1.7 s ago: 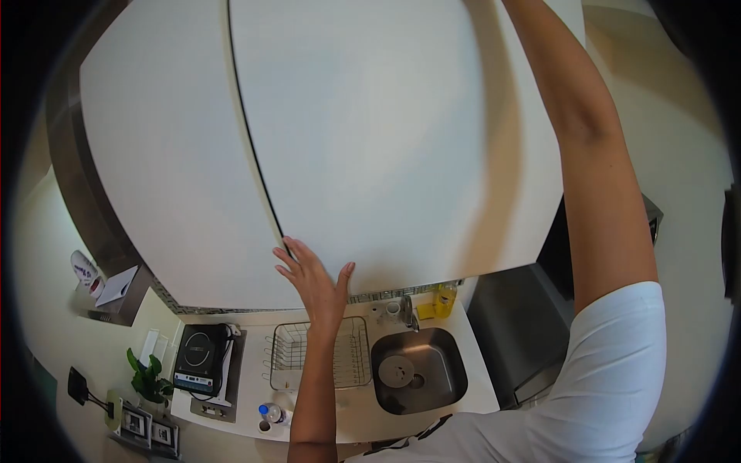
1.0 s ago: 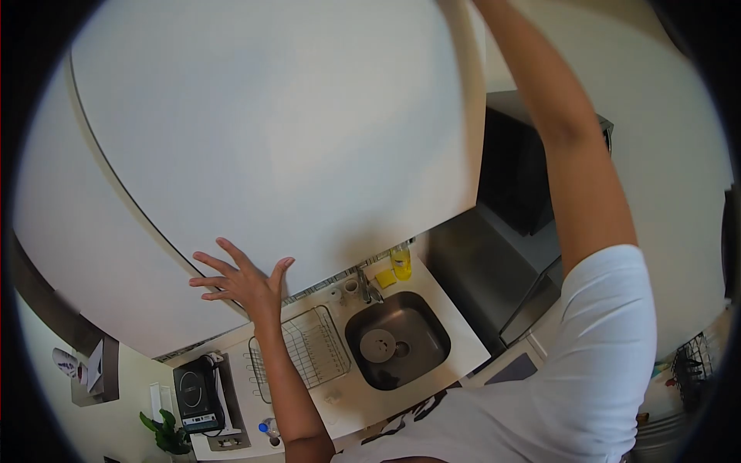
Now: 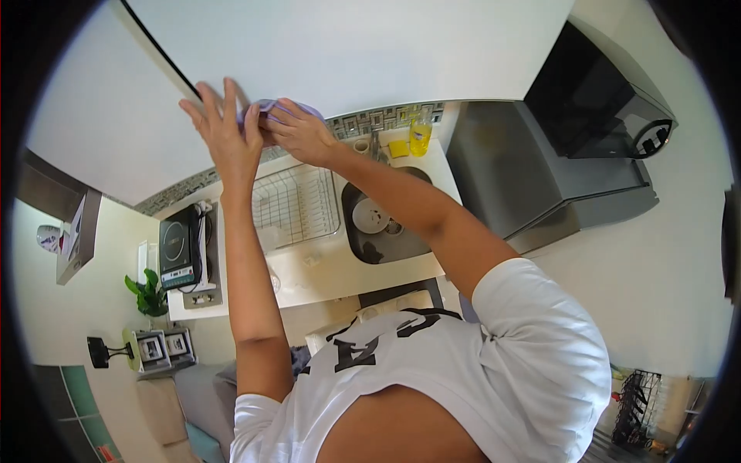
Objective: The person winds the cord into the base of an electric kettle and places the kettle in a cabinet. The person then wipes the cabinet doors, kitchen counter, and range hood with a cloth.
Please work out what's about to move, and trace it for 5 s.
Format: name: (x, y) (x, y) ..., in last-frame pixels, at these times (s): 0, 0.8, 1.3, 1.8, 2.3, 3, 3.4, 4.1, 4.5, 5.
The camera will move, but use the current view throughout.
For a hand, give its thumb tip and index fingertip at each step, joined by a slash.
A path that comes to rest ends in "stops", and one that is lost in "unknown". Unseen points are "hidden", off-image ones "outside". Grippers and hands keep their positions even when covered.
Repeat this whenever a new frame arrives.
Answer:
purple cleaning cloth: (278, 112) hidden hidden hidden hidden (146, 148) (145, 133) (146, 98) (209, 141) (280, 200)
clear water bottle with blue cap: (243, 287) (243, 287) (243, 287) (243, 287) (243, 287) (243, 287) (243, 287) (243, 287) (245, 280) (215, 280)
left hand: (258, 102)/(234, 75) (283, 105)/(247, 70) (280, 118)/(240, 77) (283, 130)/(243, 81) (264, 139)/(232, 92) (305, 228)/(288, 207) (326, 252)/(316, 237) (279, 254)/(276, 251) (238, 274)/(230, 271) (203, 275)/(197, 275)

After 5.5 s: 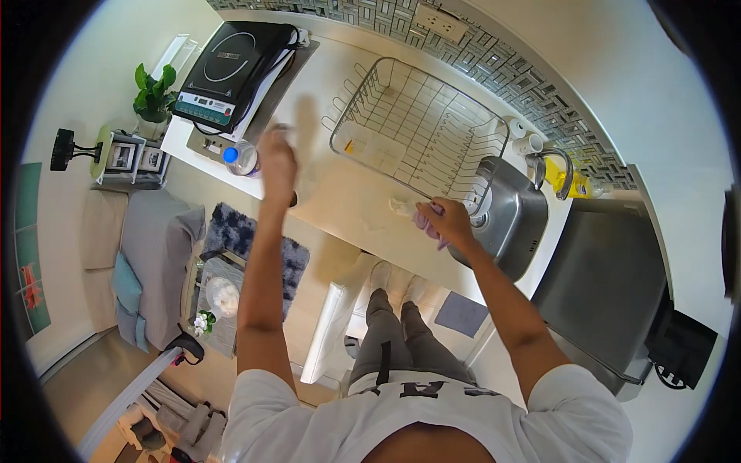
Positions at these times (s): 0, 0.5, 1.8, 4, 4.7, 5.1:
purple cleaning cloth: (431, 222) (444, 272) (461, 298) hidden hidden hidden
left hand: (283, 142)/(286, 126) (341, 166)/(345, 157) (392, 214)/(399, 203) unknown
right hand: (419, 203)/(431, 214) (436, 259)/(444, 266) (457, 286)/(459, 291) unknown

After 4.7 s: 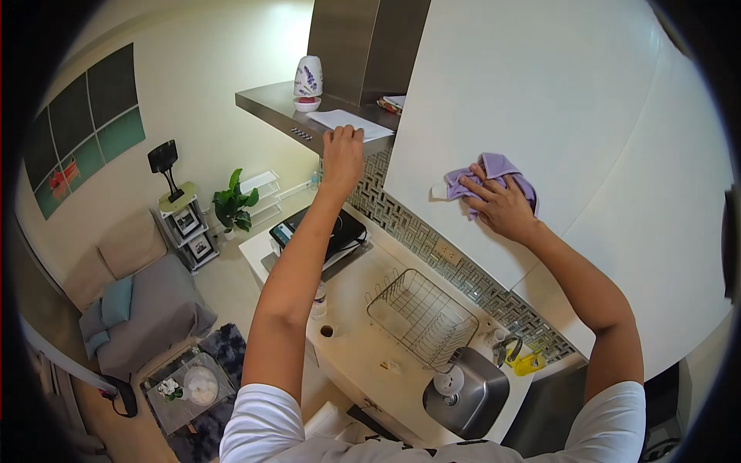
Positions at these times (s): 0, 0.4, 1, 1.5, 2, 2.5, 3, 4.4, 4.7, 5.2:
purple cleaning cloth: (492, 185) (490, 189) (492, 187) (484, 185) (365, 99) (364, 112) (311, 100) (312, 106) (339, 113) (349, 115)
folded white paper: (350, 124) (349, 142) (347, 177) (328, 190) (243, 102) (302, 58) (266, 47) hidden hidden (287, 56)
lavender-print air freshener: (308, 83) (308, 83) (308, 83) (308, 83) (308, 83) (311, 77) (260, 73) (292, 62) (310, 71) (312, 75)
left hand: (360, 145)/(359, 127) (320, 148)/(319, 141) (309, 193)/(295, 173) (283, 221)/(278, 215) (223, 160)/(223, 140) (328, 97)/(288, 72) (273, 94)/(247, 75) (302, 83)/(286, 72) (313, 88)/(305, 76) (299, 58)/(274, 61)
right hand: (478, 212)/(471, 198) (474, 212)/(463, 192) (475, 211)/(467, 194) (463, 197)/(464, 189) (364, 106)/(359, 96) (343, 117)/(343, 107) (298, 102)/(291, 95) (303, 114)/(291, 117) (329, 126)/(317, 124) (331, 123)/(327, 112)

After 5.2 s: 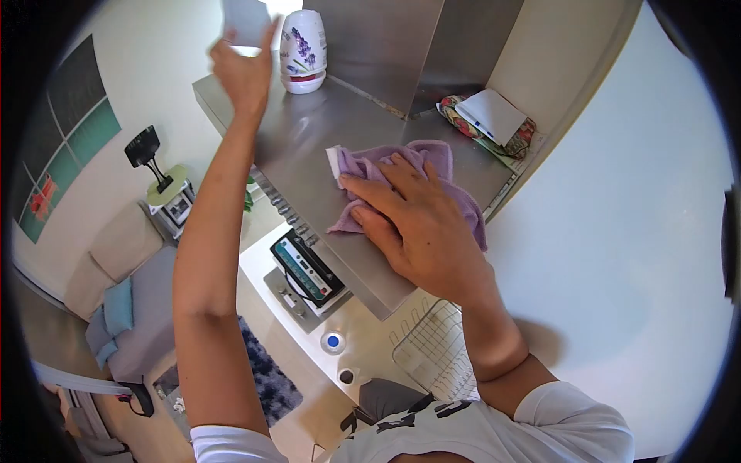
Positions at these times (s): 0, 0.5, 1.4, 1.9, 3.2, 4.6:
folded white paper: (245, 21) (525, 36) (507, 126) (504, 95) (507, 79) hidden
bundle of papers and colorful floral fabric: (489, 123) (489, 123) (504, 141) (506, 112) (526, 94) (528, 108)
left hand: (279, 20)/(231, 32) outside (453, 124)/(476, 110) (478, 100)/(486, 95) (489, 86)/(501, 79) (510, 103)/(547, 107)

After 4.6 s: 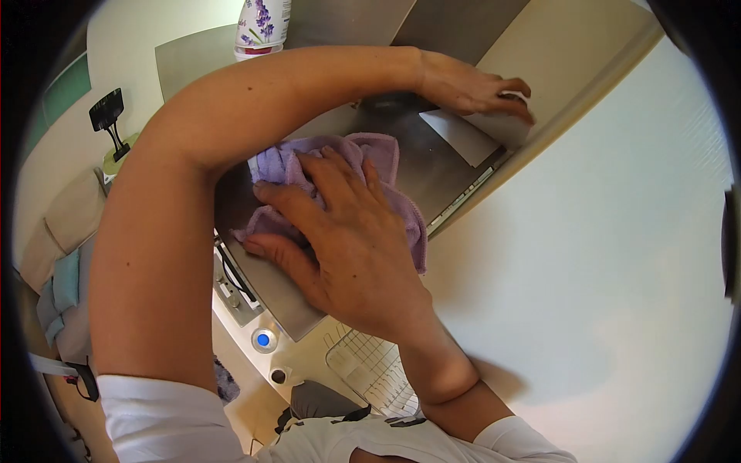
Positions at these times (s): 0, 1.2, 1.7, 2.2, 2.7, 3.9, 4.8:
purple cleaning cloth: (342, 191) (337, 187) (415, 120) (427, 127) (438, 135) (266, 181) hidden
bundle of papers and colorful floral fabric: (505, 113) (498, 111) (517, 1) (518, 44) (516, 62) (443, 124) (443, 124)
left hand: (483, 107)/(526, 118) (464, 100)/(495, 106) (442, 24)/(473, 3) (447, 58)/(477, 44) (438, 66)/(474, 51) (464, 16)/(447, 37) (284, 47)/(248, 9)
right hand: (259, 241)/(275, 187) (265, 239)/(261, 196) (390, 132)/(395, 127) (425, 89)/(436, 86) (378, 98)/(402, 94) (196, 235)/(211, 156) unknown

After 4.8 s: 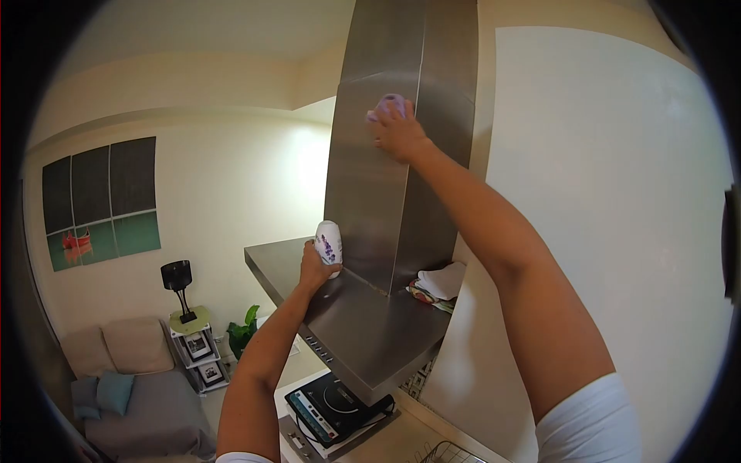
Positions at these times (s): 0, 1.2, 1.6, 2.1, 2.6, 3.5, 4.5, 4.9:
purple cleaning cloth: (389, 110) (336, 171) (343, 107) (321, 262) (250, 252) (353, 348) hidden hidden
lavender-print air freshener: (329, 247) (320, 249) (319, 249) (285, 232) (284, 230) (262, 265) (304, 270) (304, 267)
left hand: (341, 264)/(314, 239) (331, 271)/(302, 242) (331, 271)/(302, 243) (303, 247)/(267, 233) (302, 243)/(266, 229) (294, 274)/(241, 263) (328, 284)/(289, 265) (330, 282)/(290, 265)
right hand: (382, 141)/(372, 125) (348, 199)/(333, 182) (336, 122)/(331, 107) (294, 259)/(290, 262) (259, 250)/(255, 248) (357, 368)/(336, 354) unknown

